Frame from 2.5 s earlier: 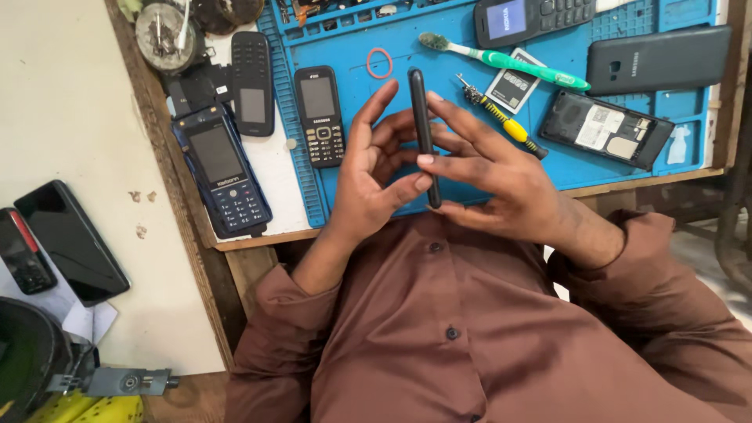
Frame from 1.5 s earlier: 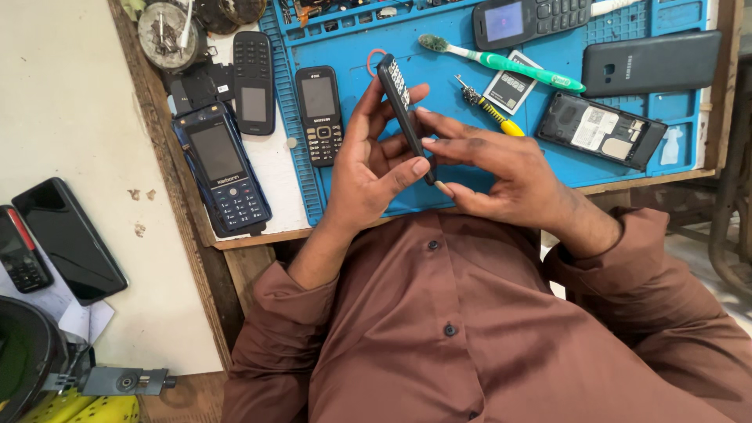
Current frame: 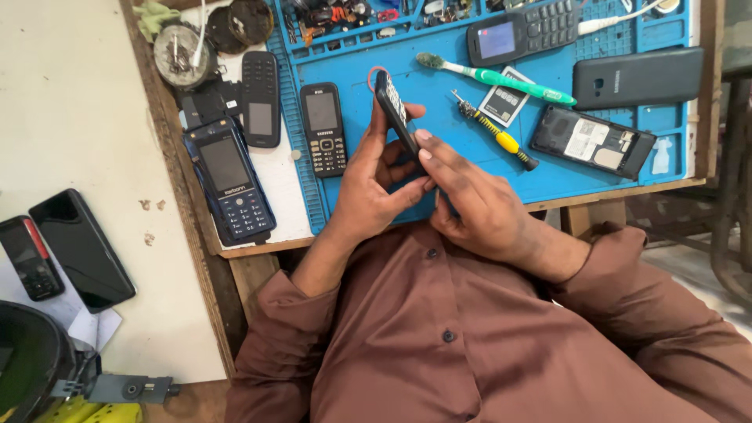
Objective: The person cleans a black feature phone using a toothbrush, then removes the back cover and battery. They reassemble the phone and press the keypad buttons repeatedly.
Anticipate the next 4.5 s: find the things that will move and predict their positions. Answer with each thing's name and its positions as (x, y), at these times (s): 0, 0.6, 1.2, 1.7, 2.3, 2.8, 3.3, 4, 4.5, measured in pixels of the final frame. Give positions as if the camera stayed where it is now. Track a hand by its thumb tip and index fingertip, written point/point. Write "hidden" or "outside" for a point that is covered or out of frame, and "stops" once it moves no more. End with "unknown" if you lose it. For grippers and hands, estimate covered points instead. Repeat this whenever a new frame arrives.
black feature phone with white keys: (403, 127) (393, 122) (395, 118) (391, 115) (391, 111) (390, 108) stops
left hand: (429, 184)/(381, 87) (422, 178)/(386, 84) (424, 171)/(380, 77) (425, 167)/(388, 83) (424, 165)/(384, 73) (422, 160)/(385, 73) (424, 160)/(387, 70) (430, 164)/(414, 92) (427, 158)/(413, 92)

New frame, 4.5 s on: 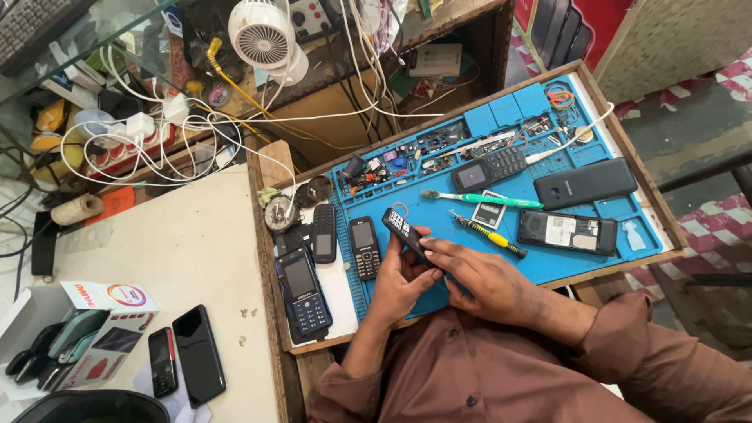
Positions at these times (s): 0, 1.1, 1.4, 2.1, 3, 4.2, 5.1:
left hand: (439, 272)/(424, 231) (437, 281)/(425, 235) (437, 280)/(424, 235) (435, 277)/(423, 233) (435, 276)/(421, 234) (430, 281)/(406, 232) (430, 283)/(408, 236)
right hand: (449, 283)/(431, 253) (447, 287)/(425, 262) (448, 288)/(426, 260) (445, 286)/(424, 262) (445, 286)/(423, 263) (446, 276)/(435, 251) (448, 292)/(435, 271)

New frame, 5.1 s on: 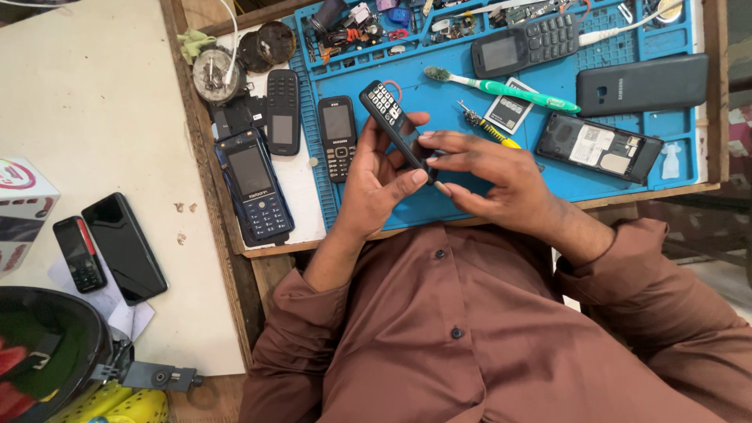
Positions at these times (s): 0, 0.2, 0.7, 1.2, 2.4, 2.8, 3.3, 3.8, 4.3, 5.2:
left hand: (423, 175)/(399, 108) (426, 178)/(397, 107) (426, 178)/(397, 108) (427, 177)/(399, 108) (429, 182)/(413, 124) (429, 184)/(415, 127) (429, 186)/(419, 130) (419, 175)/(402, 117) (422, 176)/(405, 120) (428, 182)/(406, 124)
right hand: (444, 189)/(433, 162) (445, 191)/(434, 164) (445, 193)/(433, 165) (440, 188)/(431, 159) (440, 184)/(429, 160) (439, 184)/(428, 160) (441, 173)/(434, 153) (441, 187)/(437, 159) (442, 193)/(438, 161) (446, 205)/(435, 175)

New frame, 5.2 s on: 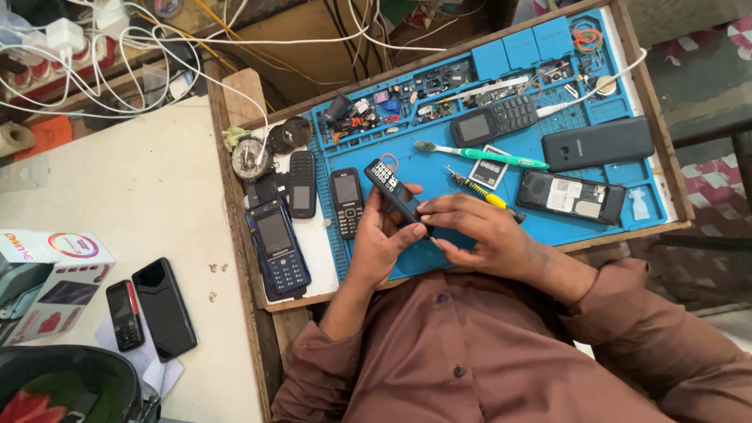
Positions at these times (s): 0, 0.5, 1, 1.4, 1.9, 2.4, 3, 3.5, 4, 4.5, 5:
left hand: (423, 228)/(403, 182) (431, 237)/(406, 177) (433, 232)/(404, 170) (432, 235)/(401, 170) (436, 233)/(401, 169) (432, 235)/(416, 181) (428, 238)/(418, 187) (425, 234)/(419, 192) (429, 231)/(418, 194) (431, 238)/(419, 187) (427, 238)/(403, 180)
right hand: (439, 246)/(427, 220) (441, 253)/(425, 215) (441, 244)/(427, 211) (440, 239)/(431, 204) (439, 234)/(430, 198) (438, 235)/(429, 202) (437, 239)/(429, 208) stops

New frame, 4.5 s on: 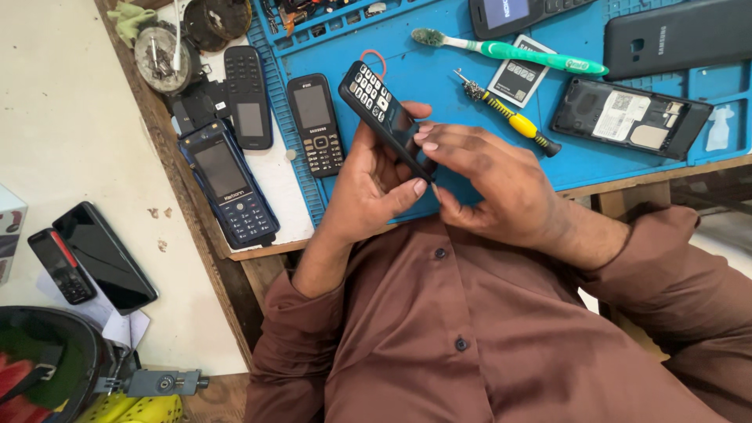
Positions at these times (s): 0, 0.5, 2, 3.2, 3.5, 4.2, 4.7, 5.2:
left hand: (425, 184)/(408, 105) (419, 185)/(385, 91) (422, 187)/(382, 90) (420, 185)/(376, 87) (424, 183)/(375, 85) (426, 183)/(378, 85) stops

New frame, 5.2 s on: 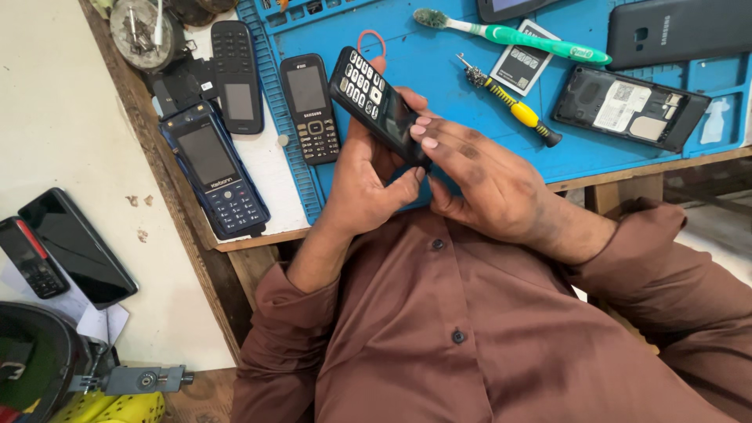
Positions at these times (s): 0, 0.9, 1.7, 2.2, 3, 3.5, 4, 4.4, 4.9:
left hand: (424, 175)/(378, 73) (424, 182)/(385, 76) (422, 177)/(379, 71) (420, 175)/(377, 72) (426, 177)/(376, 75) (425, 177)/(376, 76) (420, 179)/(381, 77) (413, 179)/(385, 74) (416, 175)/(391, 84)
right hand: (428, 173)/(428, 138) (445, 159)/(441, 121) (437, 182)/(431, 128) (437, 184)/(433, 127) (434, 174)/(428, 142) (436, 174)/(429, 143) (432, 176)/(426, 144) (447, 161)/(432, 142) (434, 181)/(429, 145)

